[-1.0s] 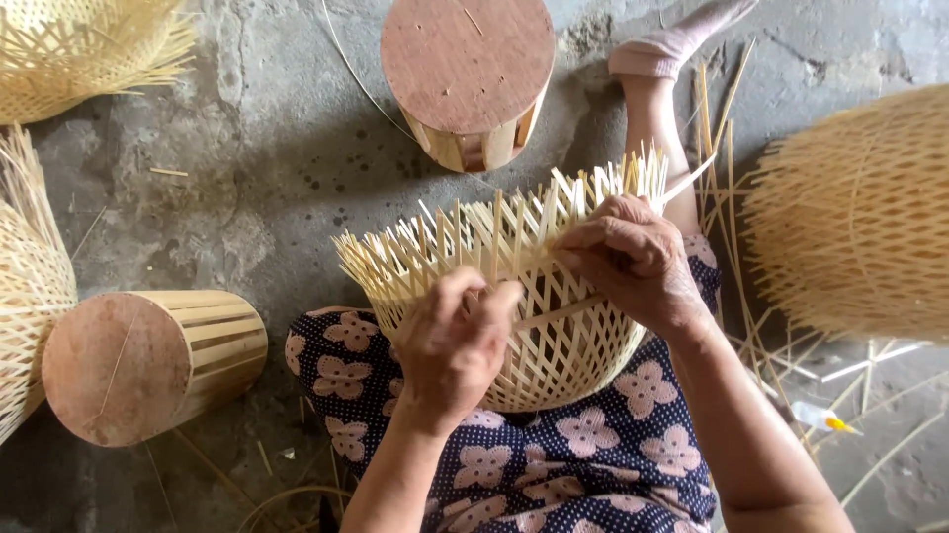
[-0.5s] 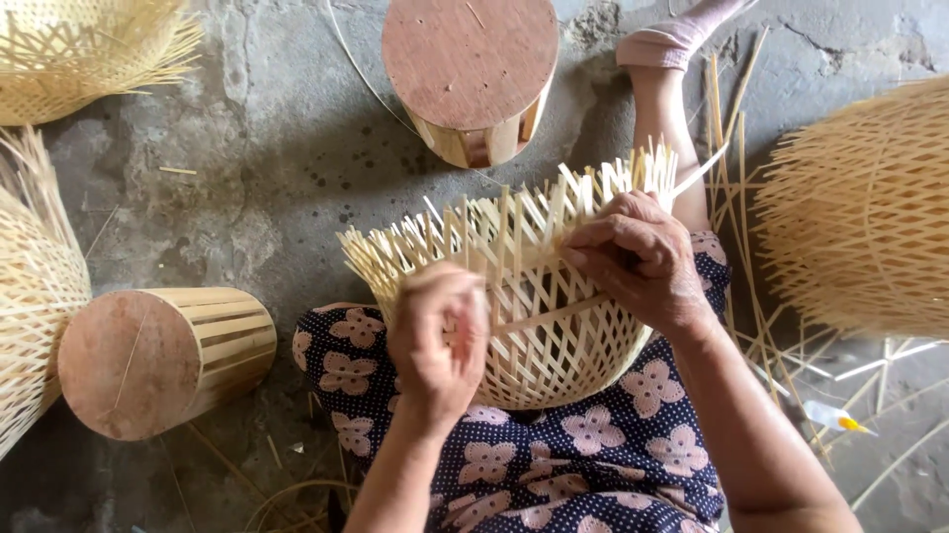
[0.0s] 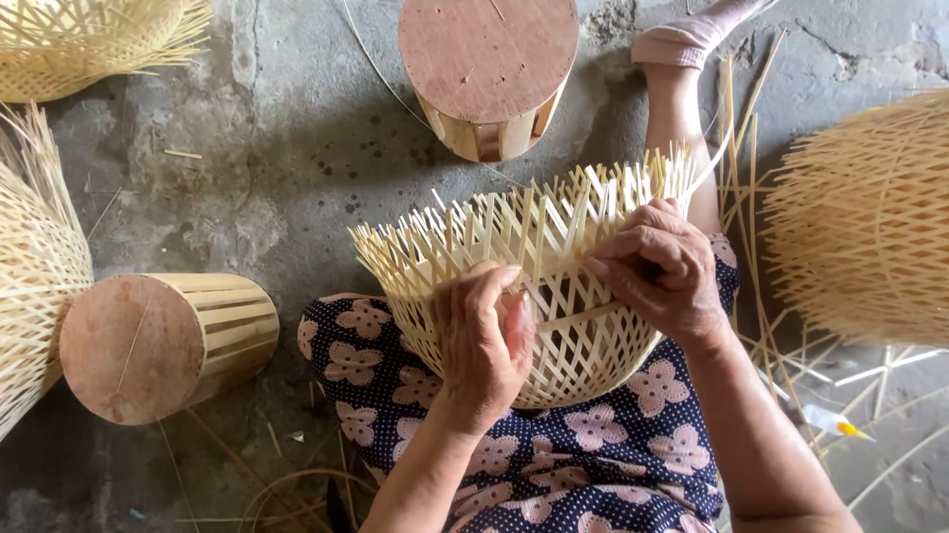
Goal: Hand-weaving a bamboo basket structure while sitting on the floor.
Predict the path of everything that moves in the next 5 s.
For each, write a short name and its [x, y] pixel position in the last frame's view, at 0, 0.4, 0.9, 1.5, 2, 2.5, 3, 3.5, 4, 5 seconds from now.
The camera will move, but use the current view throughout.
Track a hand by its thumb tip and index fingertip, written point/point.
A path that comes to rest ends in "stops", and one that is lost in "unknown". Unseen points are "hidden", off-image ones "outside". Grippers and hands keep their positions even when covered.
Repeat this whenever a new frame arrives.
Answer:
unfinished woven bamboo basket: [537, 290] [537, 296] [541, 296] [558, 290] [566, 289] [564, 300] [575, 279] [563, 273] [585, 282] [617, 265]
long thin bamboo weaving strip: [697, 178] [693, 179] [695, 180] [691, 208] [792, 172] [800, 93] [711, 126] [711, 177] [758, 175] [868, 190]
left hand: [524, 291]/[508, 269] [505, 291]/[487, 297] [506, 288]/[493, 301] [544, 279]/[548, 242] [552, 263]/[543, 252] [557, 255]/[537, 255] [554, 267]/[551, 245] [549, 262]/[549, 237] [553, 276]/[567, 240] [593, 268]/[606, 229]
right hand: [588, 262]/[602, 257] [584, 259]/[597, 254] [579, 258]/[593, 256] [673, 246]/[677, 226] [569, 233]/[580, 209] [608, 260]/[608, 250] [614, 236]/[634, 219] [672, 227]/[670, 221] [618, 210]/[612, 183] [697, 261]/[695, 246]

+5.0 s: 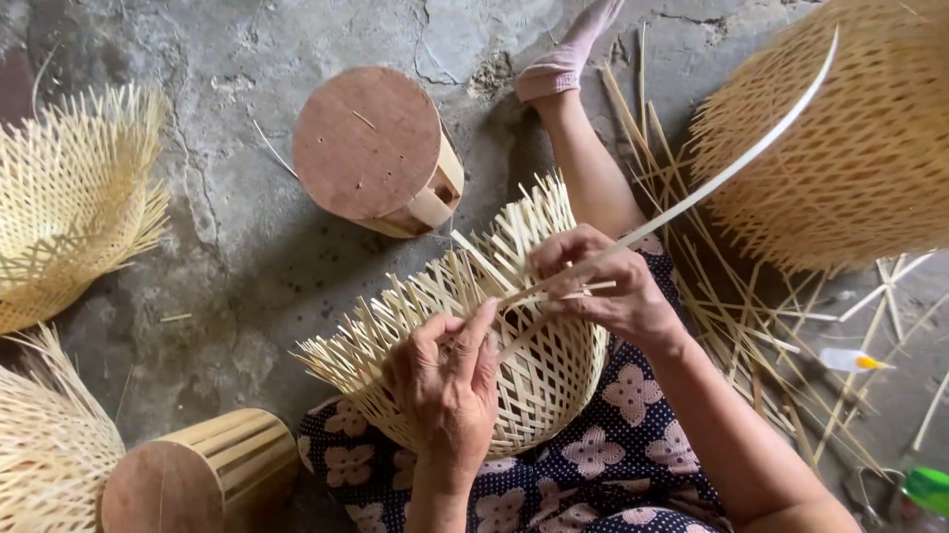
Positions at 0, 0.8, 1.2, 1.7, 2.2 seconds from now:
unfinished woven bamboo basket: [501, 338] [500, 332] [492, 332] [479, 335] [479, 346]
long thin bamboo weaving strip: [690, 200] [615, 172] [607, 184] [586, 221] [589, 220]
left hand: [498, 337]/[487, 306] [494, 339]/[492, 311] [495, 339]/[490, 311] [492, 336]/[484, 317] [485, 340]/[466, 332]
right hand: [560, 317]/[553, 304] [523, 278]/[533, 258] [505, 273]/[503, 257] [534, 322]/[520, 277] [473, 293]/[457, 266]

